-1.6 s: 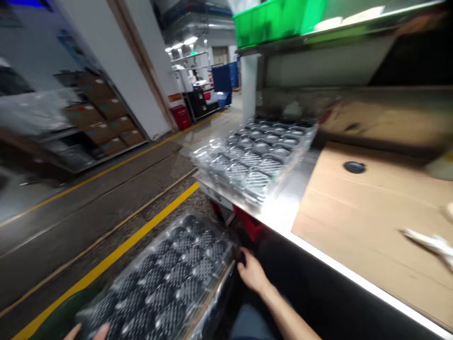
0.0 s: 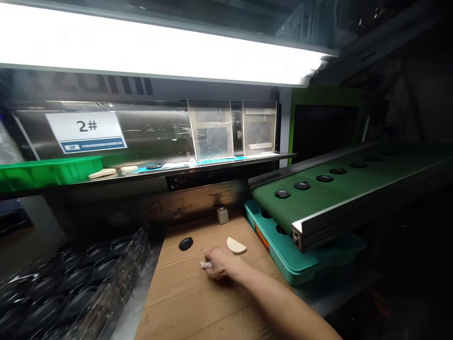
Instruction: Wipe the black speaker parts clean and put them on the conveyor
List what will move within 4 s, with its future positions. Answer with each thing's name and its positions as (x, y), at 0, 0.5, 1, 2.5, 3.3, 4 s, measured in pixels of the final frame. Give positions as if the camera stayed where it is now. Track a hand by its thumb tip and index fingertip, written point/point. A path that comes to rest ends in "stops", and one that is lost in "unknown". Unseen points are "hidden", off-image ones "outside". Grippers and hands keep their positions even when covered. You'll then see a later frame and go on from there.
white cloth: (206, 265) (210, 268) (215, 270) (219, 268) (219, 268) (223, 208)
cream half-round sponge: (236, 246) (236, 246) (236, 246) (196, 264) (228, 242) (233, 247)
round black speaker part: (282, 194) (282, 194) (242, 203) (198, 256) (198, 260) (198, 262)

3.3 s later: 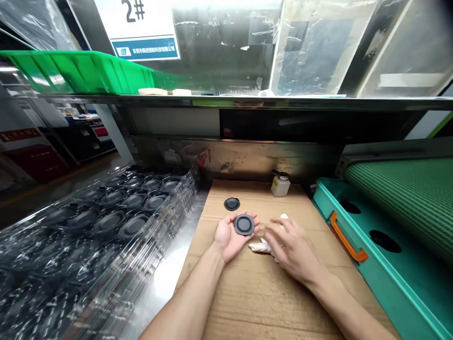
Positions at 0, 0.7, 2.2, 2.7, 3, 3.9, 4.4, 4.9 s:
white cloth: (260, 246) (285, 175) (253, 220) (249, 220) (257, 224) (260, 219) (252, 220) (252, 221)
cream half-round sponge: (285, 219) (291, 228) stops
round black speaker part: (244, 225) (243, 226) (251, 231) (247, 229) (252, 231) (254, 233) (249, 227) (248, 227)
left hand: (240, 216)/(245, 212) (236, 213)/(242, 210) (250, 218)/(259, 219) (249, 218)/(257, 220) (250, 217)/(259, 219) (252, 217)/(261, 218) (248, 217)/(256, 214) (246, 215)/(254, 214)
right hand: (270, 239)/(266, 231) (287, 173)/(284, 175) (255, 227)/(252, 230) (252, 229)/(247, 232) (259, 229)/(255, 231) (264, 224)/(260, 225) (254, 228)/(248, 227) (253, 232)/(247, 235)

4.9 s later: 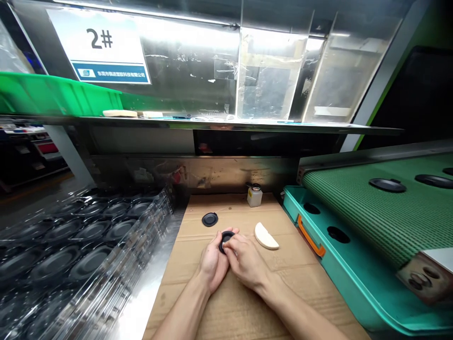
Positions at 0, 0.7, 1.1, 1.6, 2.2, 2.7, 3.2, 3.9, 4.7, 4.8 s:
white cloth: (231, 235) (235, 237) (223, 246) (230, 244) (236, 237) (245, 237) (245, 234) (248, 258) (254, 298) (254, 298)
left hand: (223, 230)/(231, 228) (227, 232)/(233, 227) (225, 232)/(231, 229) (223, 232)/(229, 228) (227, 233)/(232, 230) (225, 233)/(230, 229) (225, 232)/(230, 227) (224, 232)/(231, 228) (210, 229)/(219, 225) (210, 229)/(219, 225)
right hand: (229, 247)/(225, 250) (235, 242)/(229, 242) (229, 246)/(225, 251) (232, 248)/(230, 253) (236, 240)/(233, 244) (240, 238)/(239, 241) (240, 236)/(238, 240) (230, 247)/(227, 250) (253, 234)/(256, 236) (257, 235)/(261, 230)

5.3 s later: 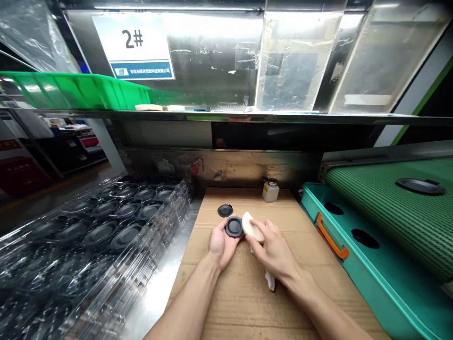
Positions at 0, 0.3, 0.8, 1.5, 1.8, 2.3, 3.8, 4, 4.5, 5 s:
cream half-round sponge: (251, 228) (243, 241) (247, 239) (247, 237) (246, 238) (248, 223) (270, 224) stops
round black speaker part: (234, 227) (233, 227) (239, 229) (243, 235) (243, 234) (247, 235) (243, 232) (253, 235) (259, 237) (257, 234)
left hand: (230, 219)/(236, 215) (230, 218)/(235, 214) (234, 220)/(240, 217) (241, 222)/(249, 221) (239, 222)/(247, 223) (242, 222)/(253, 222) (237, 221)/(246, 218) (265, 243)/(248, 212) (272, 249)/(256, 217) (268, 248)/(248, 216)
right hand: (251, 238)/(248, 224) (249, 249)/(242, 236) (251, 246)/(245, 234) (249, 234)/(247, 229) (246, 238)/(245, 232) (250, 227)/(253, 214) (273, 221)/(273, 216) stops

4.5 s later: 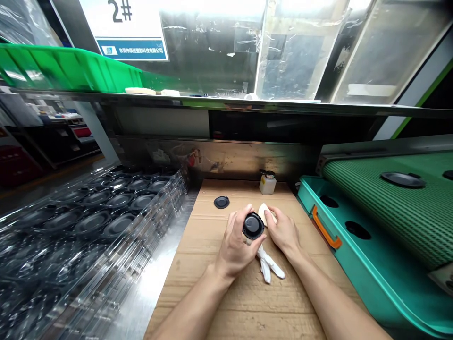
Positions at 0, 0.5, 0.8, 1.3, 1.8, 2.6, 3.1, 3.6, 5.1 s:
cream half-round sponge: (264, 213) (264, 214) (264, 213) (265, 214) (265, 215) (263, 214) (267, 211) hidden (225, 228)
round black speaker part: (253, 226) (251, 223) (250, 224) (251, 224) (225, 223) (223, 200) stops
round black speaker part: (402, 179) (402, 179) (402, 179) (402, 179) (402, 179) (402, 179) (402, 179) (409, 171) (230, 219)
left hand: (266, 239)/(251, 207) (262, 238)/(243, 207) (263, 239)/(238, 202) (263, 236)/(237, 201) (234, 218)/(229, 219) (227, 205)/(223, 186) (235, 196)/(229, 180) (429, 169)/(402, 163) (224, 213)/(233, 212)

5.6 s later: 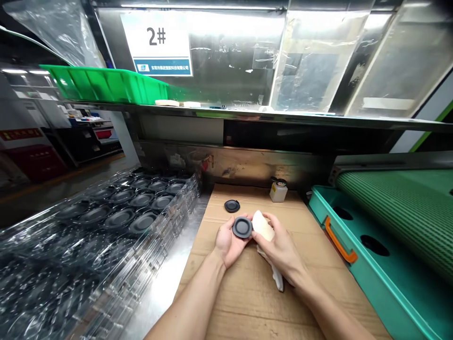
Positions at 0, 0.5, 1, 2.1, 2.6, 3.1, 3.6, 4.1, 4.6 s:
cream half-round sponge: (262, 227) (249, 230) (258, 222) (254, 226) (261, 225) (253, 244) (259, 245) (257, 240) (260, 249)
left hand: (236, 216)/(245, 214) (242, 217)/(252, 216) (241, 217)/(250, 213) (245, 218)/(253, 216) (241, 218)/(249, 214) (246, 220)/(255, 219) stops
right hand: (257, 232)/(261, 214) (252, 229)/(252, 217) (259, 224)/(259, 215) (256, 231)/(254, 224) (261, 225)/(260, 219) (254, 238)/(252, 236) (260, 240)/(255, 239) (259, 235)/(253, 234) (261, 241)/(254, 240)

